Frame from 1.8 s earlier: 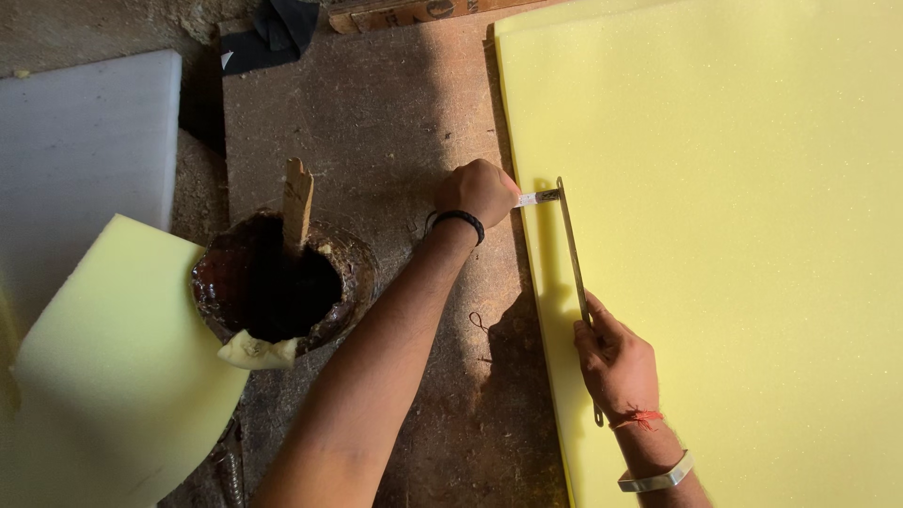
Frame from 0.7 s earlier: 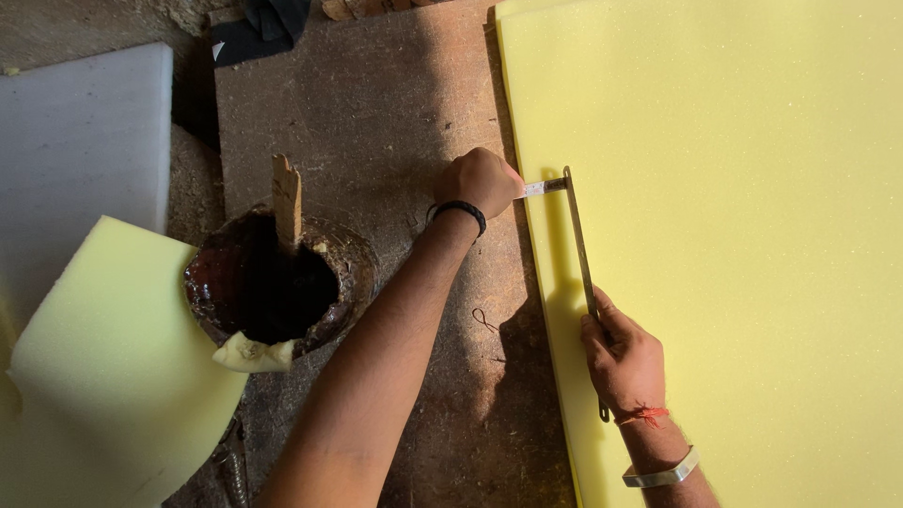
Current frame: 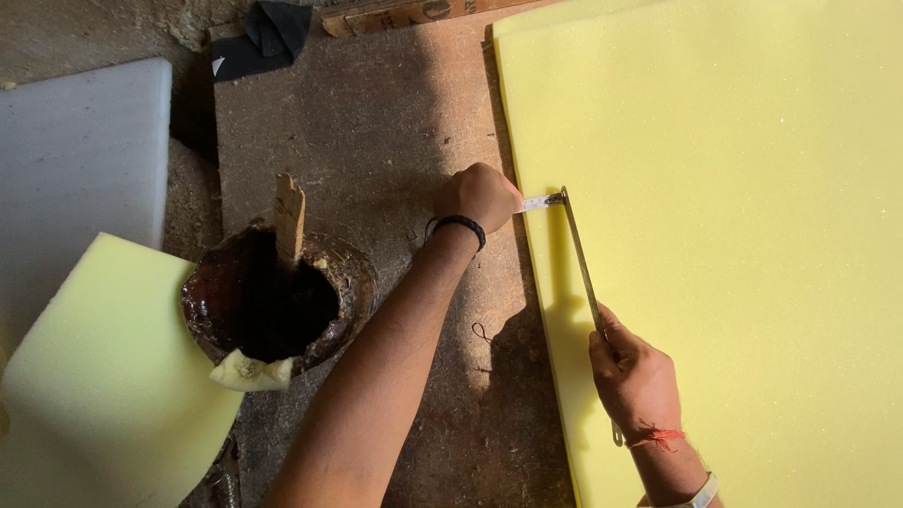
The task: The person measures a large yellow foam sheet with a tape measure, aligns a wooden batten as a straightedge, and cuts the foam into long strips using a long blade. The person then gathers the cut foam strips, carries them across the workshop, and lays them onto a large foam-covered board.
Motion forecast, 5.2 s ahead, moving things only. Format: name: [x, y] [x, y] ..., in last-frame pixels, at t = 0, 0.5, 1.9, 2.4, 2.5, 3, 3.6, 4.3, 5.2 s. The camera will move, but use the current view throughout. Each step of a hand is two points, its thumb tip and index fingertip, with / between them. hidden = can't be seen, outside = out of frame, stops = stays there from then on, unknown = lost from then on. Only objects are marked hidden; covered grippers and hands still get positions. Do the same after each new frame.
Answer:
long steel blade: [594, 313] [605, 332] [665, 464] [664, 465] [666, 464] [661, 468] [646, 422] [655, 467] [659, 482]
blue tape measure: [499, 206] [500, 205] [526, 427] [528, 432] [526, 433] [432, 426] stops
left hand: [513, 197]/[514, 205] [512, 193]/[508, 199] [545, 419]/[546, 417] [551, 424]/[551, 421] [550, 426]/[548, 421] [528, 387]/[506, 354] [537, 290]/[525, 300] [542, 334]/[515, 305] [597, 479]/[589, 432]
right hand: [593, 327]/[599, 296] [606, 360]/[613, 329] outside/[661, 486] outside/[662, 484] outside/[663, 485] [654, 506]/[658, 483] [630, 474]/[642, 456] [642, 504]/[653, 482] outside/[653, 496]

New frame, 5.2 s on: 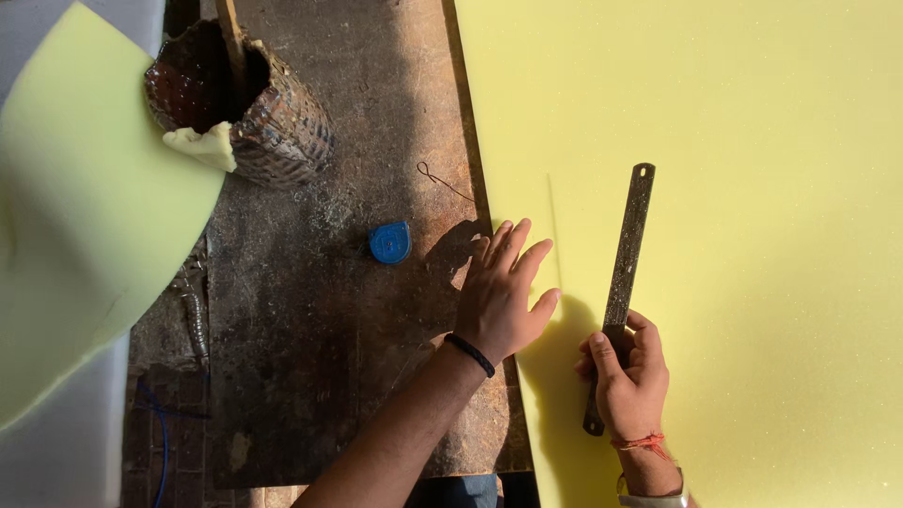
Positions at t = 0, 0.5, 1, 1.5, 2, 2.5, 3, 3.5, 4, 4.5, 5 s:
long steel blade: [618, 299] [642, 159] outside outside outside outside [628, 164] [525, 148] [551, 329] [511, 391] [554, 426]
long wooden batten: outside outside outside outside outside outside [624, 93] [506, 161] [517, 182] [503, 234] [514, 247]
left hand: [551, 293]/[541, 240] [523, 157]/[515, 100] [519, 173]/[516, 126] [520, 171]/[518, 124] [521, 161]/[518, 111] [523, 161]/[521, 106] [523, 163]/[520, 109] [475, 135]/[469, 92] [495, 133]/[480, 88] [476, 129]/[471, 89] [480, 124]/[474, 88]
right hand: [599, 336]/[613, 317] [639, 195]/[650, 191] outside outside outside outside [674, 195]/[639, 165] [524, 180]/[525, 171] [523, 367]/[573, 332] [508, 416]/[548, 367] [535, 458]/[573, 417]

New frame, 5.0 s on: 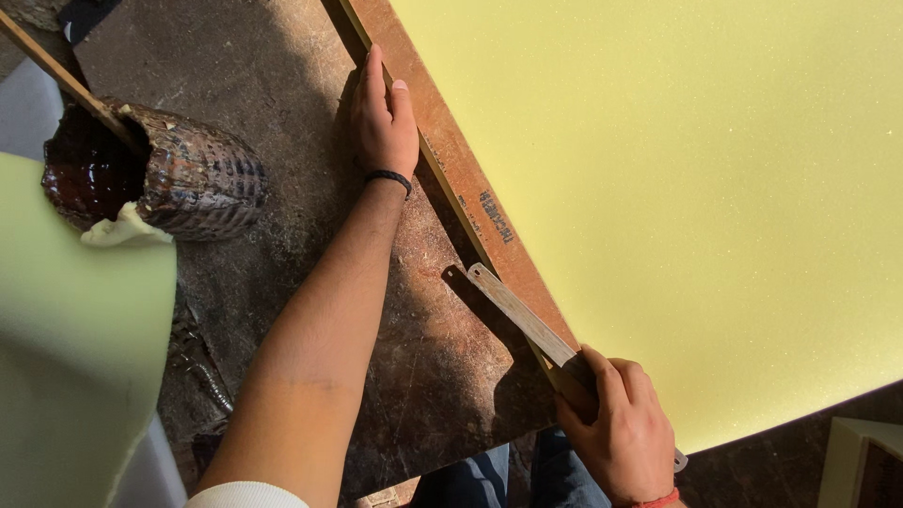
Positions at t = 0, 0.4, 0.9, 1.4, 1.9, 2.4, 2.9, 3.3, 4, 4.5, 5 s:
long steel blade: [571, 364] [569, 363] [566, 362] [558, 141] outside outside outside outside [542, 113] [556, 148] [558, 146]
long wooden batten: [474, 198] [472, 193] [471, 193] [442, 150] [417, 106] [404, 93] [416, 96] [419, 102] [444, 153] [478, 200] [482, 216]
left hand: [393, 81]/[372, 44] [392, 82]/[372, 44] [392, 83]/[374, 44] [392, 79]/[379, 42] [416, 52]/[335, 10] [406, 53]/[334, 20] [417, 46]/[341, 2] [416, 53]/[347, 14] [419, 43]/[350, 3] [548, 283]/[479, 232] [557, 292]/[481, 244]
right hand: [562, 402]/[587, 350] [558, 398]/[584, 344] [554, 405]/[584, 348] [561, 198]/[576, 162] [455, 1]/outside outside outside outside [520, 150]/[542, 129] [542, 194]/[565, 175] [548, 196]/[568, 175]

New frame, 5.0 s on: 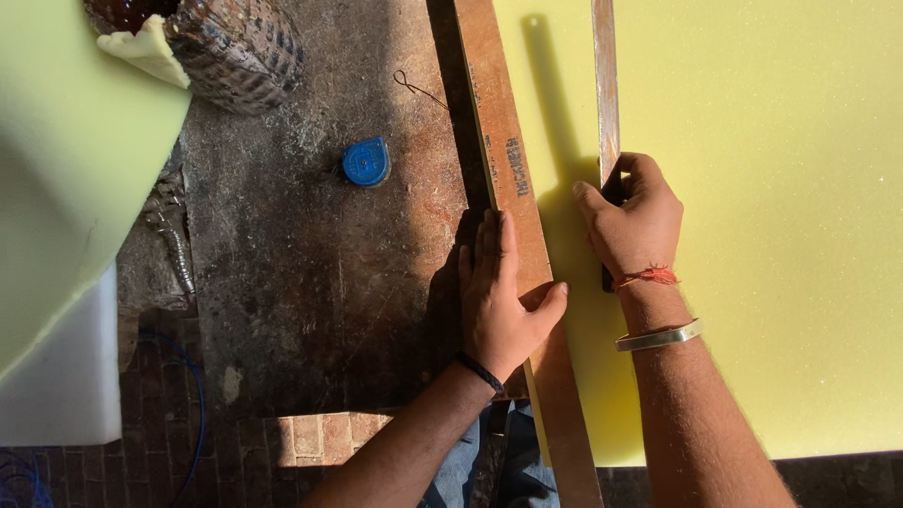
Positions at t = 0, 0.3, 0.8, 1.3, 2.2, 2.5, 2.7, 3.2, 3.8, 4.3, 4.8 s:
long steel blade: [610, 141] [612, 158] [626, 241] [629, 243] [629, 238] [629, 236] [582, 110] outside outside [622, 147] [607, 206]
long wooden batten: [512, 183] [522, 231] [521, 233] [524, 223] [497, 115] [490, 90] [485, 71] [472, 37] [474, 35] [491, 151] [497, 191]
left hand: [561, 286]/[503, 209] [563, 290]/[507, 218] [535, 316]/[505, 258] [528, 387]/[517, 342] [489, 3]/outside outside outside [491, 1]/outside [493, 8]/outside [499, 21]/outside [503, 207]/[481, 76]
right hand: [583, 189]/[609, 176] [584, 192]/[608, 177] [599, 286]/[617, 270] [599, 288]/[619, 272] unknown

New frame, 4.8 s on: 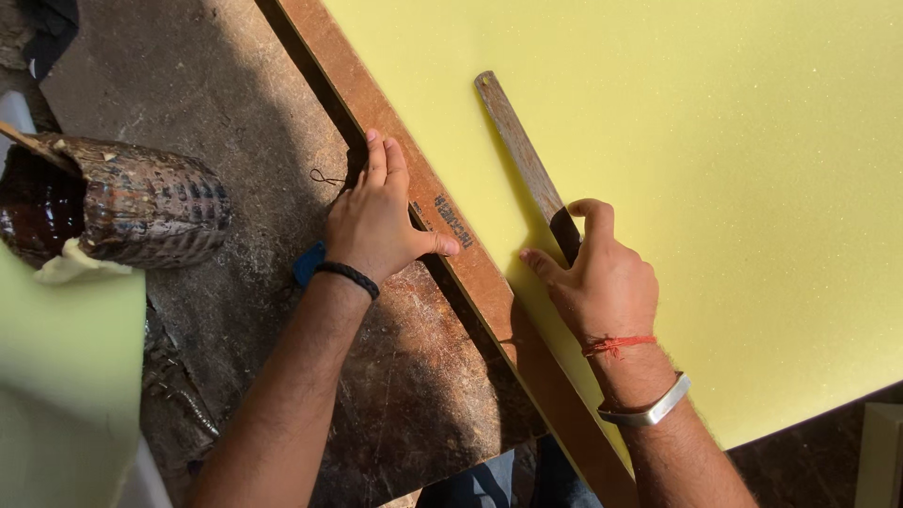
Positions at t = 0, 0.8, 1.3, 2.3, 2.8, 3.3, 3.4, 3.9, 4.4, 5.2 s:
long steel blade: [552, 209] [645, 230] [607, 243] [545, 229] [519, 256] [515, 252] [523, 248] [497, 132] [459, 35] outside
long wooden batten: [446, 233] [447, 236] [441, 232] [434, 210] [438, 220] [437, 220] [439, 218] [395, 156] [384, 133] [366, 93]
left hand: [457, 247]/[386, 136] [445, 239]/[382, 130] [444, 239]/[388, 126] [446, 222]/[387, 136] [445, 221]/[384, 138] [447, 220]/[385, 138] [444, 222]/[387, 143] [337, 63]/[288, 0] [347, 92]/outside [352, 87]/[318, 48]
right hand: [529, 256]/[581, 217] [615, 285]/[644, 247] [589, 301]/[626, 256] [545, 310]/[562, 294] [492, 358]/[540, 309] [491, 358]/[540, 312] [506, 350]/[550, 315] [553, 228]/[538, 213] [483, 120]/[491, 100] outside

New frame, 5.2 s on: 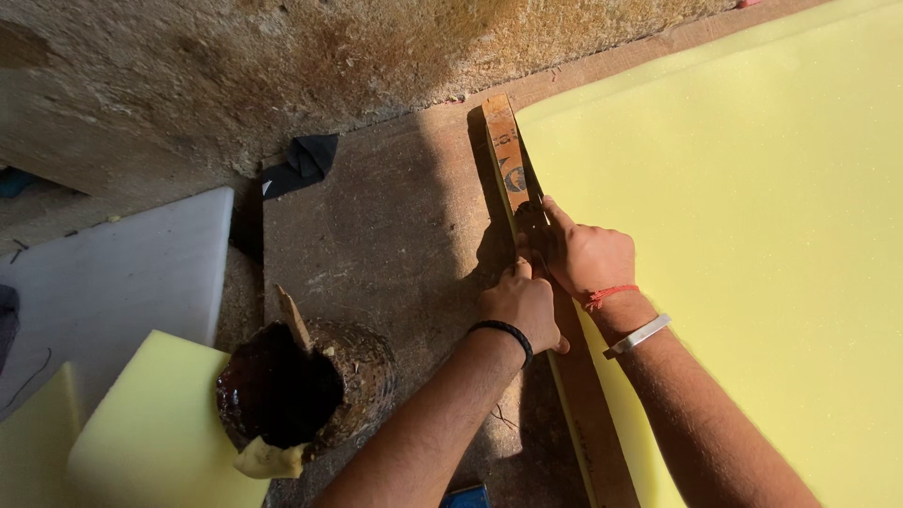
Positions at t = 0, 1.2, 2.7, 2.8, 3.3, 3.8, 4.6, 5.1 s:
long steel blade: [535, 188] [593, 385] outside outside outside outside outside outside
long wooden batten: [571, 360] [572, 392] outside outside outside outside outside outside
left hand: [564, 355]/[533, 296] [557, 346]/[529, 246] outside outside outside outside outside outside
right hand: [539, 241]/[547, 192] [636, 430]/[603, 372] outside outside outside outside outside outside

